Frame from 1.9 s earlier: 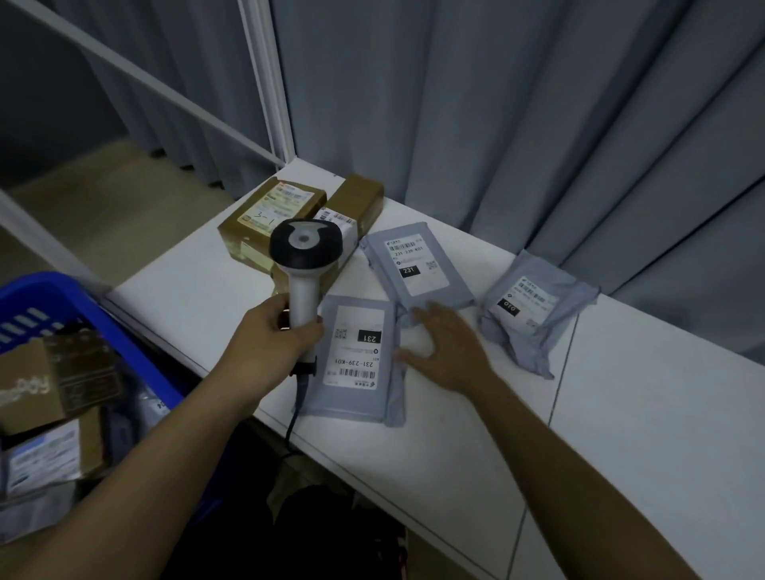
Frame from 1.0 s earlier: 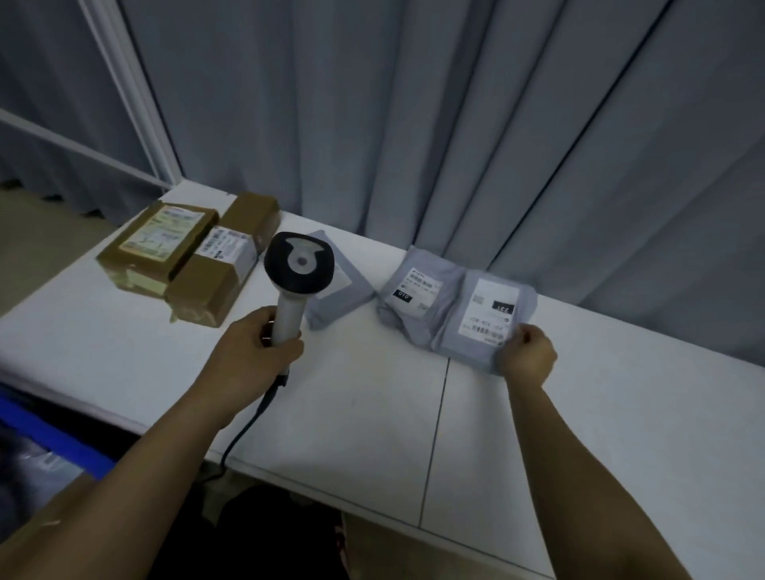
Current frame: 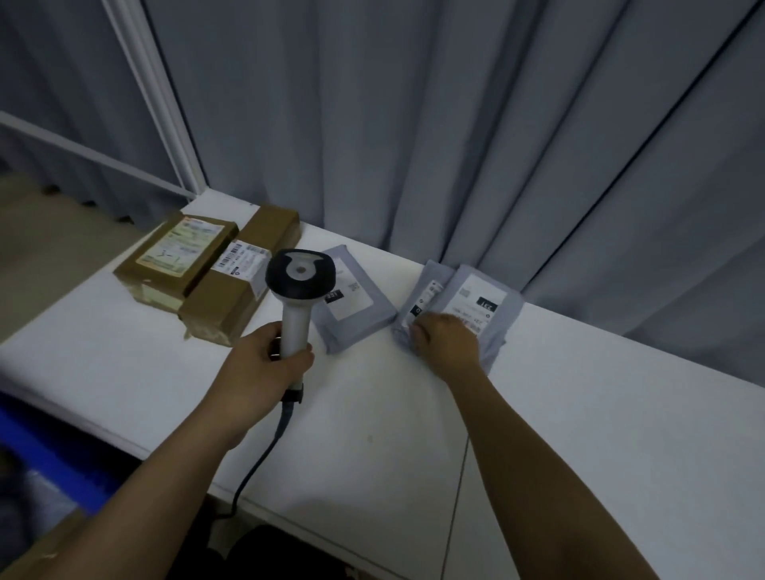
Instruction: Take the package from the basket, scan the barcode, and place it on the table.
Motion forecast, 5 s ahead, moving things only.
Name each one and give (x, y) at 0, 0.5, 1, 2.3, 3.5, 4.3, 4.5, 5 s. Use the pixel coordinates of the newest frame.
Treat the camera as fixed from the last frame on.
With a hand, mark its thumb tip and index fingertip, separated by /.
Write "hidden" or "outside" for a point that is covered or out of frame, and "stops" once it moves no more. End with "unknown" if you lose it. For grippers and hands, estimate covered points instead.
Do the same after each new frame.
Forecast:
handheld barcode scanner: (296, 313) (210, 311) (92, 324) (185, 305) (257, 297) (150, 317) outside outside
flat gray mailer bag: (478, 311) (472, 325) (472, 325) (472, 325) (440, 313) (421, 300) stops
flat gray mailer bag: (351, 297) (336, 292) (290, 254) stops
wide brown box with yellowish label: (177, 257) (177, 257) (176, 249) (187, 207) stops
long narrow brown box: (240, 271) (240, 271) (229, 257) (240, 227) stops
left hand: (312, 347)/(306, 344) (226, 343)/(225, 336) (121, 355)/(118, 345) (203, 327)/(203, 324) (274, 324)/(270, 323) (181, 347)/(171, 343) outside outside
right hand: (415, 324)/(420, 339) (318, 342)/(329, 292) (195, 365)/(158, 281) (367, 315)/(402, 282) (367, 331)/(385, 309) (274, 389)/(279, 340) (119, 514)/(122, 451) outside

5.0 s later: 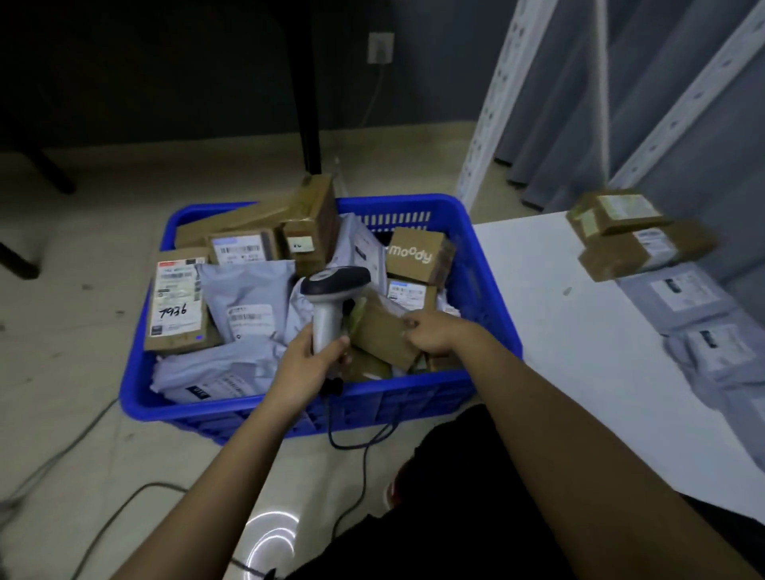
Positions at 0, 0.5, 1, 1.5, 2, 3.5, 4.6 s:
handheld barcode scanner: (329, 313) (346, 288) (410, 223) (515, 200) (570, 220) (575, 273) (470, 227)
small brown box with red-cornered label: (386, 331) (390, 319) (483, 259) (595, 251) (616, 262) (631, 282) (559, 226)
left hand: (344, 337)/(343, 335) (359, 297)/(354, 295) (431, 240)/(431, 237) (533, 219)/(521, 215) (583, 240)/(570, 234) (597, 263)/(583, 285) (482, 214)/(485, 226)
right hand: (403, 324)/(405, 313) (401, 315)/(408, 320) (508, 276)/(513, 257) (605, 273)/(597, 258) (605, 292)/(626, 285) (608, 305)/(631, 301) (556, 225)/(545, 235)

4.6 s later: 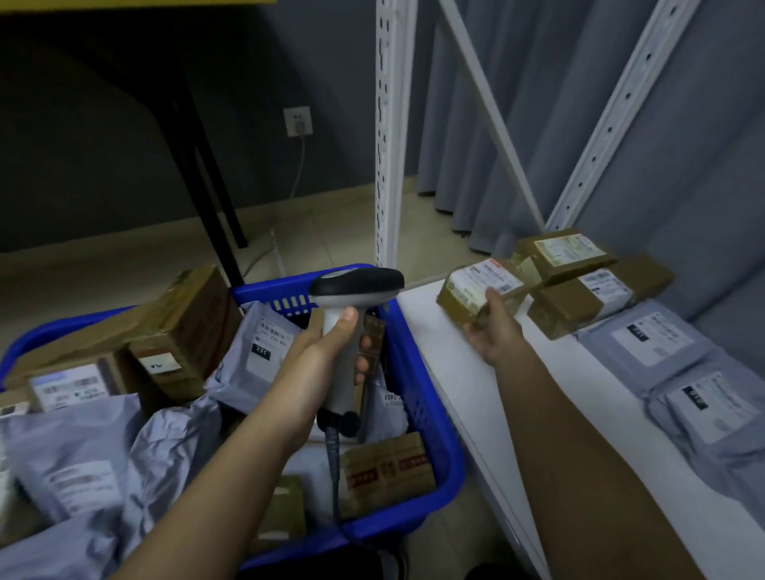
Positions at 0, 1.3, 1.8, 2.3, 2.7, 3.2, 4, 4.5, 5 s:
handheld barcode scanner: (344, 326) (315, 326) (310, 331) (335, 331) (353, 330) (364, 321) (411, 370) (410, 366) (392, 345)
brown box marked 2-3: (385, 474) (354, 483) (362, 425) (455, 342) (453, 354) (446, 342) (493, 347) (487, 346) (518, 352)
left hand: (354, 309)/(368, 320) (324, 306)/(341, 326) (317, 310)/(338, 330) (343, 310)/(359, 314) (356, 308)/(377, 304) (370, 306)/(391, 301) (435, 359)/(443, 369) (416, 360)/(438, 363) (402, 327)/(415, 334)
right hand: (483, 288)/(477, 298) (351, 506)/(330, 441) (349, 460)/(337, 408) (492, 336)/(507, 316) (494, 353)/(510, 337) (473, 362)/(481, 356) (493, 376)/(509, 359) (487, 378)/(503, 360) (523, 349)/(514, 357)

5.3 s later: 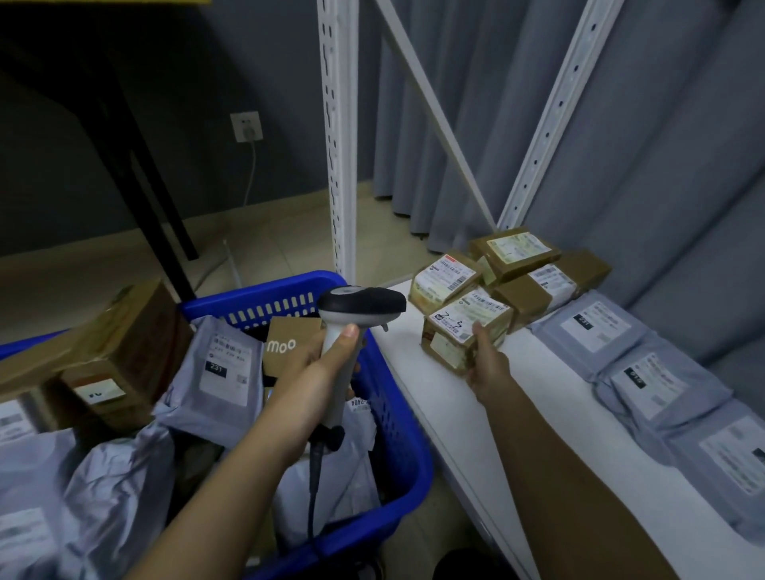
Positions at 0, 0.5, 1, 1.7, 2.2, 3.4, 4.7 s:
handheld barcode scanner: (343, 344) (326, 338) (219, 342) (232, 344) (330, 377) (390, 384) (247, 353)
brown box marked 2-3: (467, 326) (459, 311) stops
flat brown box with blue-cornered label: (270, 421) (276, 421) (281, 421) (301, 405) (450, 355) (534, 378) (550, 351)
brown moody box: (293, 346) (293, 346) (293, 346) (293, 346) (293, 346) (293, 346) (306, 361)
left hand: (351, 324)/(361, 326) (331, 318)/(345, 327) (218, 317)/(241, 323) (235, 321)/(257, 328) (344, 362)/(357, 368) (400, 371)/(410, 364) (246, 329)/(267, 331)
right hand: (472, 324)/(468, 332) (452, 313)/(462, 328) (293, 417)/(297, 385) (329, 434)/(336, 352) (465, 391)/(496, 326) (531, 403)/(578, 373) (315, 391)/(325, 326)

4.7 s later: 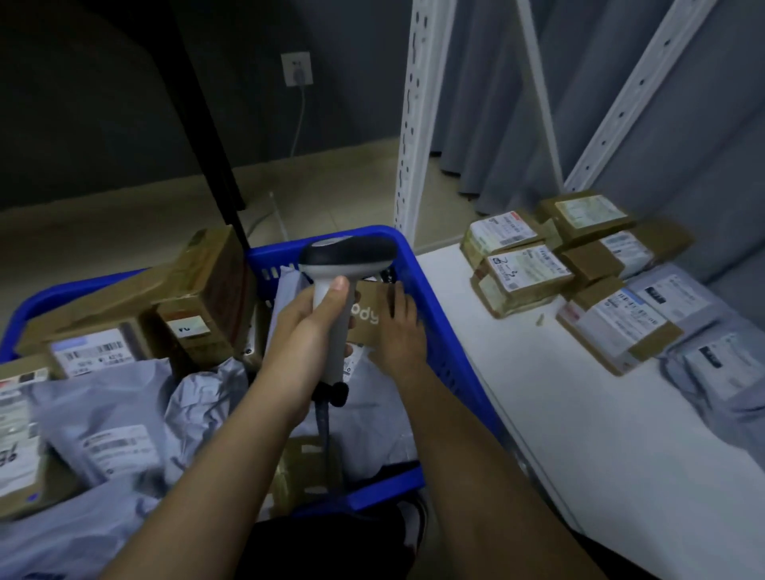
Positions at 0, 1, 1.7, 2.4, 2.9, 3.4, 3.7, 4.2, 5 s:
handheld barcode scanner: (335, 299) (363, 300) (405, 310) (488, 357) (483, 367) (479, 360) (469, 340) (462, 336) (270, 294)
brown moody box: (372, 313) (457, 369) (501, 355) (553, 329) (548, 334) (539, 335) (561, 362) (565, 360) (561, 348)
left hand: (339, 275)/(351, 279) (368, 272)/(381, 277) (415, 287)/(416, 288) (506, 352)/(511, 346) (520, 366)/(507, 356) (500, 353)/(507, 346) (497, 328)/(495, 328) (479, 318)/(487, 323) (276, 270)/(292, 278)
right hand: (374, 344)/(387, 281) (477, 358)/(494, 323) (511, 381)/(532, 340) (578, 332)/(593, 311) (583, 328)/(591, 312) (581, 331)/(585, 315) (612, 349)/(604, 347) (555, 393)/(570, 363) (364, 375)/(363, 350)

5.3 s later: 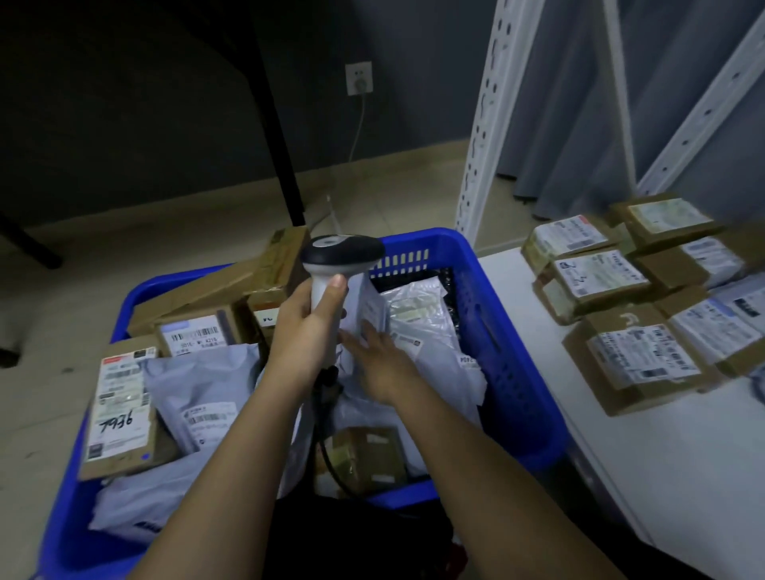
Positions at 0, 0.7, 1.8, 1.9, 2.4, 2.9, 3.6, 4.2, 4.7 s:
handheld barcode scanner: (331, 291) (351, 287) (569, 309) (566, 307) (500, 343) (530, 307) (635, 348) (667, 348) (703, 376)
thick gray mailer bag: (362, 316) (416, 316) outside outside (626, 473) (760, 346) outside outside outside
left hand: (334, 270)/(342, 269) (360, 268)/(372, 272) (609, 292)/(577, 286) (603, 287)/(575, 288) (518, 319)/(516, 336) (548, 294)/(544, 297) (660, 347)/(659, 340) (697, 342)/(694, 342) (741, 372)/(731, 362)
right hand: (359, 370)/(338, 327) (436, 327)/(443, 305) (746, 410)/outside (710, 422)/outside (617, 458)/(603, 402) (713, 359)/(724, 341) (737, 358)/(742, 341) outside outside

